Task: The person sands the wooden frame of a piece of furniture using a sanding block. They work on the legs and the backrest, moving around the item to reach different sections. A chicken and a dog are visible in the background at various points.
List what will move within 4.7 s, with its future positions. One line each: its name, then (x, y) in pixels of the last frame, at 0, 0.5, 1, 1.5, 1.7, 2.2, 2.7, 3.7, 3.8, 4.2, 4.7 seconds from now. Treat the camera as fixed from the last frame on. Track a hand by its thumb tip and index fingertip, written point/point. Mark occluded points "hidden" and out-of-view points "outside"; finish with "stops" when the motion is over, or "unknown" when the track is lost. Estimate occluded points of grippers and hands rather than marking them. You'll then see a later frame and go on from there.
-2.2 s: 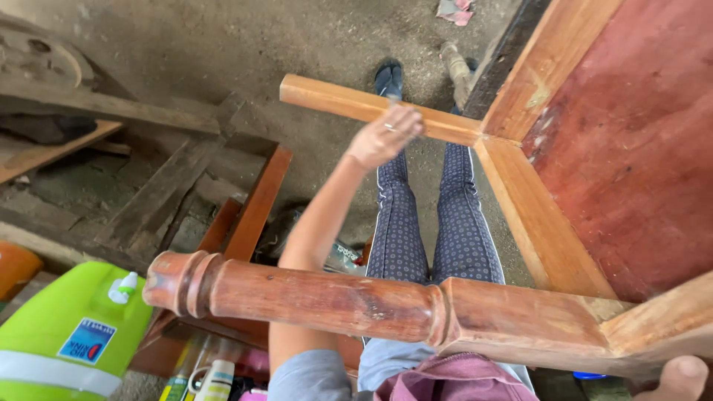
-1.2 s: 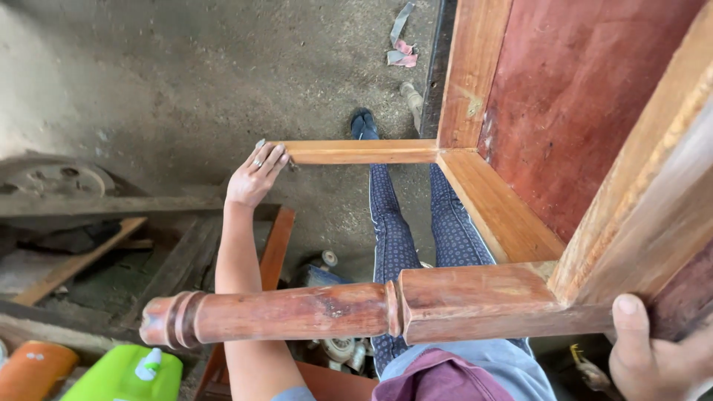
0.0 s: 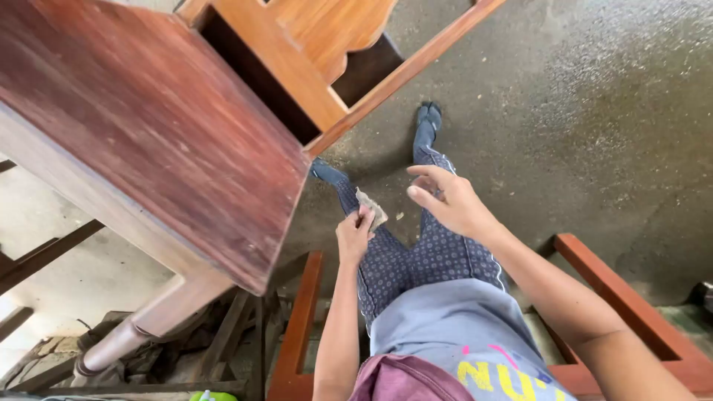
worn folded piece of sandpaper: (371, 211) (453, 196) (458, 112) (567, 4) outside outside outside outside outside outside outside
left hand: (373, 211)/(372, 213) (453, 198)/(450, 205) (438, 126)/(446, 126) (576, 11)/outside outside outside outside outside outside outside outside
right hand: (412, 195)/(408, 170) (452, 205)/(444, 169) (461, 117)/(467, 110) outside outside outside outside outside outside outside outside

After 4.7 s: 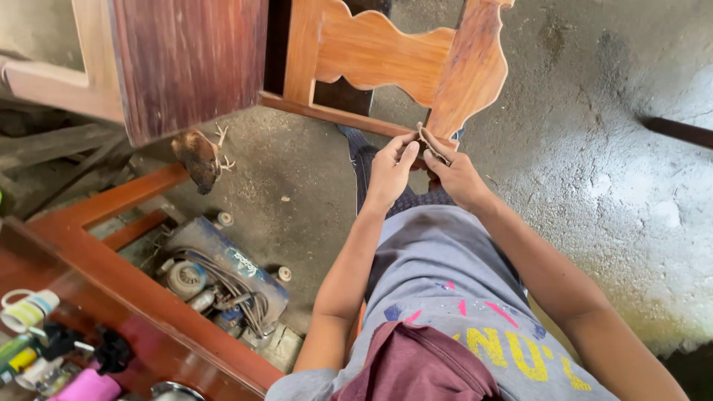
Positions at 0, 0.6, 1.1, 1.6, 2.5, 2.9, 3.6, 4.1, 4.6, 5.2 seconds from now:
worn folded piece of sandpaper: (431, 145) (389, 23) (363, 28) (372, 22) (371, 25) (372, 15) (368, 10) (365, 13) (364, 31) (364, 18)
left hand: (416, 143)/(419, 135) (323, 17)/(293, 5) outside outside outside outside outside stops
right hand: (423, 151)/(418, 132) (385, 32)/(390, 19) (359, 43)/(364, 23) (362, 42)/(370, 18) (364, 45)/(365, 26) (355, 24)/(364, 24) (357, 31)/(359, 15) (350, 58)/(359, 26) (354, 42)/(360, 24) (349, 43)/(360, 22)

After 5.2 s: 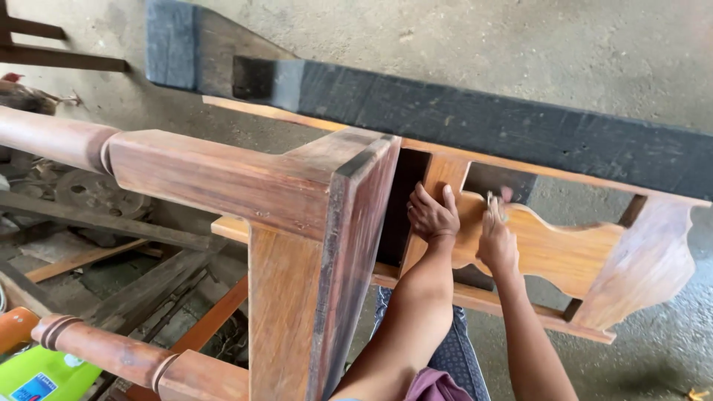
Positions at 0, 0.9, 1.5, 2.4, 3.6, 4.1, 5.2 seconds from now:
worn folded piece of sandpaper: (497, 202) (516, 201) (499, 197) (501, 199) (500, 197) (499, 204) (498, 203)
right hand: (480, 231)/(489, 203) (503, 222)/(502, 198) (485, 218)/(495, 202) (488, 211)/(495, 198) stops

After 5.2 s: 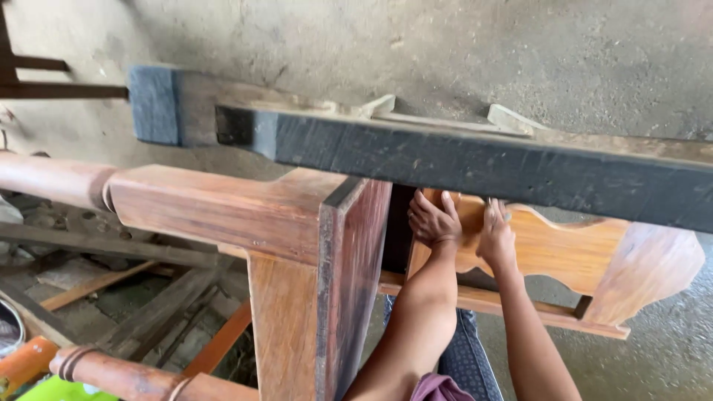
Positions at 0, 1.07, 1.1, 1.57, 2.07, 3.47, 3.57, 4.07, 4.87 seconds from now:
worn folded piece of sandpaper: (496, 207) (492, 227) (493, 226) (497, 213) (501, 198) (486, 202) (485, 203) (545, 201) (525, 210)
left hand: (445, 194)/(417, 192) (439, 203)/(419, 204) (438, 206)/(420, 206) (453, 231)/(446, 216) (439, 197)/(411, 197) (438, 194)/(410, 192) stops
right hand: (485, 215)/(490, 198) (480, 228)/(482, 224) (478, 232)/(480, 228) (471, 279)/(481, 270) (481, 232)/(497, 218) (487, 227)/(489, 206) (489, 219)/(488, 201) (538, 208)/(529, 201) (521, 223)/(526, 202)

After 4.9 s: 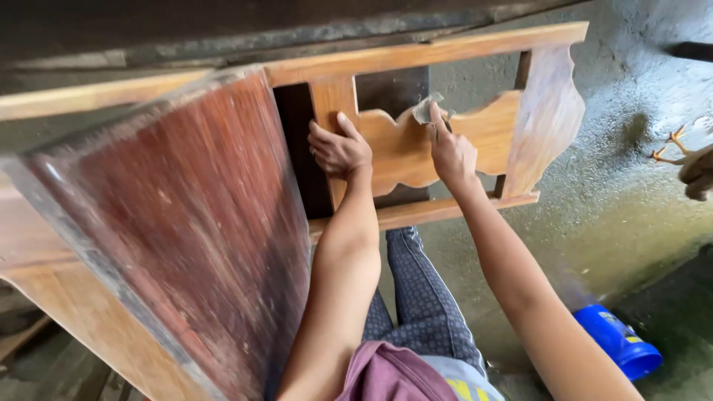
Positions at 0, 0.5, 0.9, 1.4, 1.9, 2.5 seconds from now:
worn folded piece of sandpaper: (429, 110) (448, 111) (448, 108) (442, 95) (450, 107) (466, 110)
right hand: (429, 124)/(429, 102) (447, 121)/(447, 106) (444, 118)/(441, 110) (435, 114)/(443, 93) (440, 119)/(444, 96) (449, 135)/(445, 106)

